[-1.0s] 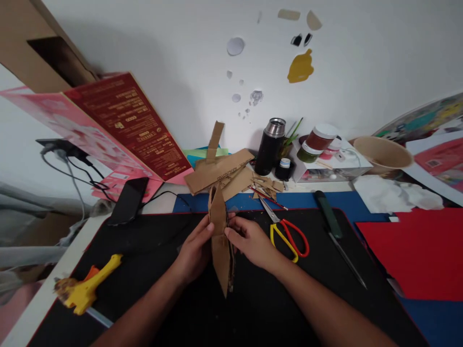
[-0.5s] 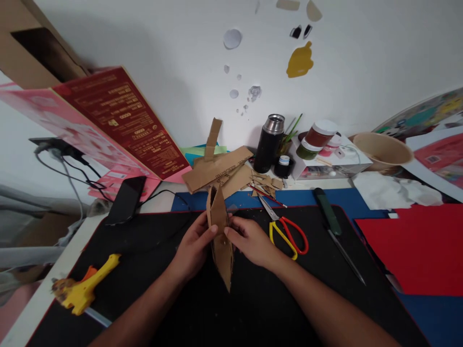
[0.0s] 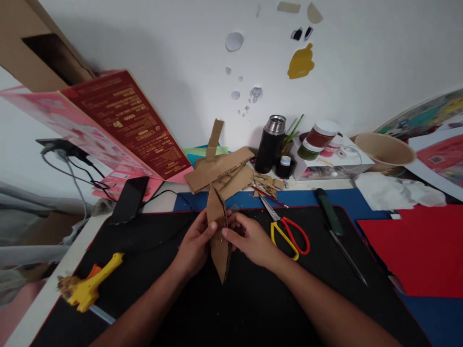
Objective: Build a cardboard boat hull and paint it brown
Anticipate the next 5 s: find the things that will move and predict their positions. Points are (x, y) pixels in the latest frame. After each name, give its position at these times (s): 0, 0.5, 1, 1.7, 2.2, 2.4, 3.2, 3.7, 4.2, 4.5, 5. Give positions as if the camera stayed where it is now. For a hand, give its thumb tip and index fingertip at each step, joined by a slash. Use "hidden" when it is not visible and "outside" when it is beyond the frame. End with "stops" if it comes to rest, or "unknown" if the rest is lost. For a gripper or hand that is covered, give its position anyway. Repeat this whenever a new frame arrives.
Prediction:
cardboard boat hull: (221, 235) (221, 235) (220, 236) (206, 226) (201, 220) (201, 219) (204, 228) (206, 228) (200, 227) (201, 221) (201, 222)
pointed flat cardboard piece: (218, 235) (219, 235) (224, 236) (211, 222) (206, 215) (206, 216) (216, 218) (213, 215) (206, 216) stops
left hand: (218, 222)/(221, 208) (216, 221)/(219, 205) (215, 221)/(221, 208) (203, 210)/(206, 201) (204, 211)/(199, 201) (204, 212)/(199, 202) (197, 210)/(202, 204) (197, 211)/(199, 203) (196, 212)/(198, 206) (195, 211)/(196, 203) (194, 209)/(197, 202)
right hand: (221, 231)/(223, 230) (221, 229)/(226, 232) (223, 227)/(227, 234) (220, 228)/(219, 225) (213, 245)/(216, 234) (212, 249)/(214, 234) (228, 223)/(227, 227) (230, 222)/(229, 222) (219, 237)/(219, 224) (220, 236)/(221, 223) (220, 240)/(217, 221)

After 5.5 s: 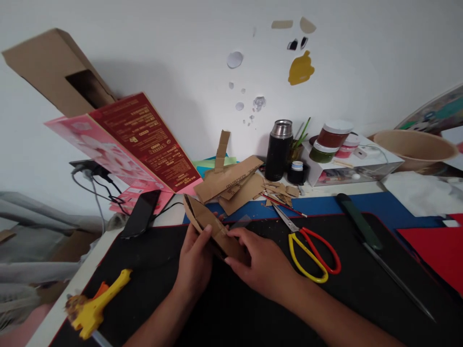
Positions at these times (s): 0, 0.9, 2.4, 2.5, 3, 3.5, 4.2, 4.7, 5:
cardboard boat hull: (210, 237) (208, 239) (209, 248) (208, 248) (209, 249) (209, 244) (211, 233) stops
left hand: (210, 224)/(209, 214) (204, 220)/(210, 218) (215, 224)/(209, 223) (215, 225)/(209, 223) (215, 225)/(209, 225) (200, 219)/(211, 221) (210, 221)/(213, 217) (215, 224)/(214, 219) (214, 225)/(215, 221)
right hand: (229, 260)/(226, 235) (231, 247)/(225, 246) (232, 237)/(229, 248) (232, 236)/(230, 248) (233, 236)/(228, 249) (221, 260)/(221, 248) (219, 265)/(224, 238) stops

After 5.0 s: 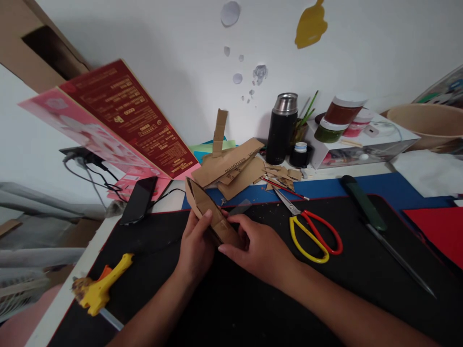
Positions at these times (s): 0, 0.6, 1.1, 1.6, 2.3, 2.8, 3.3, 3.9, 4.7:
cardboard boat hull: (208, 220) (208, 218) (207, 217) (208, 216) (208, 216) (206, 216) (204, 217) (205, 218) (217, 229)
pointed flat cardboard piece: (216, 218) (216, 216) (216, 216) (218, 215) (217, 216) (216, 217) (213, 219) (213, 221) (220, 245)
left hand: (212, 209)/(214, 206) (210, 210)/(211, 205) (209, 211)/(208, 204) (215, 213)/(208, 203) (212, 209)/(215, 203) (215, 212)/(218, 209) (216, 212)/(217, 207) (217, 212)/(214, 205) (226, 225)/(227, 199)
right hand: (220, 248)/(225, 222) (222, 242)/(224, 223) (223, 241)/(222, 223) (224, 240)/(224, 223) (222, 243)/(224, 222) (220, 248)/(221, 224) (219, 249)/(221, 223) (219, 249)/(218, 227) (229, 230)/(226, 235)

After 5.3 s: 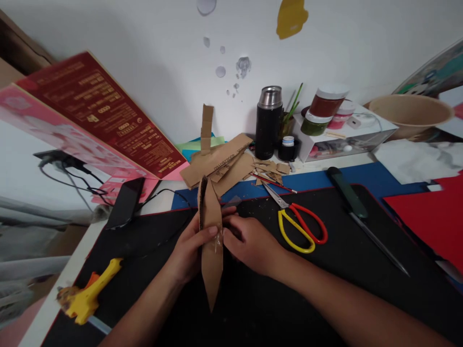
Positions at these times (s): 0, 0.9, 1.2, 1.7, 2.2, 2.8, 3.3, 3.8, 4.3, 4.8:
cardboard boat hull: (209, 227) (212, 226) (213, 231) (213, 234) (212, 234) (210, 234) (209, 231) (215, 223) (213, 223) (216, 221)
pointed flat cardboard piece: (212, 244) (217, 240) (218, 242) (217, 246) (216, 246) (215, 246) (213, 248) (218, 240) (214, 238) (217, 234)
left hand: (218, 226)/(222, 203) (217, 222)/(190, 190) (216, 227)/(232, 215) (221, 226)/(229, 220) (216, 220)/(217, 218) (209, 213)/(195, 195) (209, 212)/(206, 202) (227, 233)/(202, 192) (222, 225)/(208, 195) (225, 230)/(210, 193)
right hand: (220, 232)/(216, 237) (223, 227)/(219, 235) (225, 228)/(222, 236) (222, 229)/(221, 236) (222, 230)/(226, 241) (222, 230)/(226, 241) (222, 231)/(221, 241) (226, 222)/(218, 231) (225, 223)/(224, 235) (226, 219)/(218, 227)

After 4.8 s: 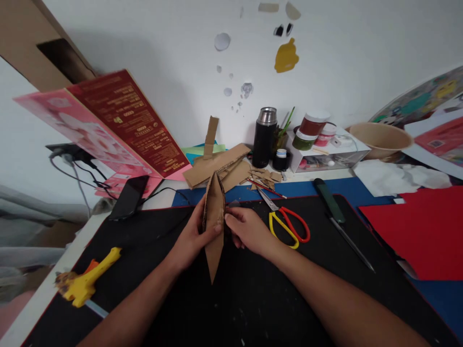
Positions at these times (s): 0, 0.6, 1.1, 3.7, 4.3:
cardboard boat hull: (214, 217) (213, 219) (210, 221) (223, 233) (225, 234)
pointed flat cardboard piece: (214, 228) (212, 227) (209, 228) (218, 244) (219, 245)
left hand: (222, 223)/(210, 193) (223, 225)/(217, 200) (223, 225)/(219, 207) unknown
right hand: (223, 215)/(215, 223) (222, 216)/(214, 223) (218, 213)/(215, 221) (240, 193)/(243, 200) (240, 193)/(244, 199)

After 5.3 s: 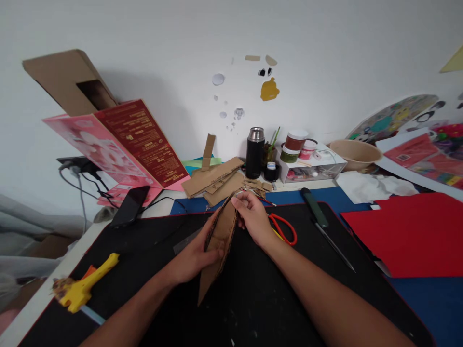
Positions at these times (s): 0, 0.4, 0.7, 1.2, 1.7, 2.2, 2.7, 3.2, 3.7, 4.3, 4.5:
cardboard boat hull: (220, 239) (220, 235) (225, 224) (227, 226) (227, 224) (227, 233) (206, 205) (206, 205) (204, 204) (185, 198) (186, 198)
pointed flat cardboard piece: (216, 249) (215, 245) (223, 227) (226, 228) (225, 227) (226, 240) (208, 212) (208, 211) (206, 208) (188, 198) (189, 199)
left hand: (225, 251)/(221, 209) (223, 243)/(228, 220) (219, 240)/(229, 222) (223, 242)/(232, 230) (222, 239)/(232, 228) (223, 246)/(233, 228) (208, 219)/(211, 212) (206, 220)/(213, 216) (208, 218)/(212, 214) (197, 210)/(197, 208) (197, 211)/(198, 207)
right hand: (232, 197)/(236, 201) (225, 203)/(230, 211) (239, 190)/(242, 201) (238, 191)/(242, 202) (232, 196)/(233, 204) (225, 202)/(222, 207) (215, 215)/(211, 216) (217, 212)/(210, 215) (214, 213)/(209, 211) (209, 222)/(215, 236) (209, 222)/(219, 237)

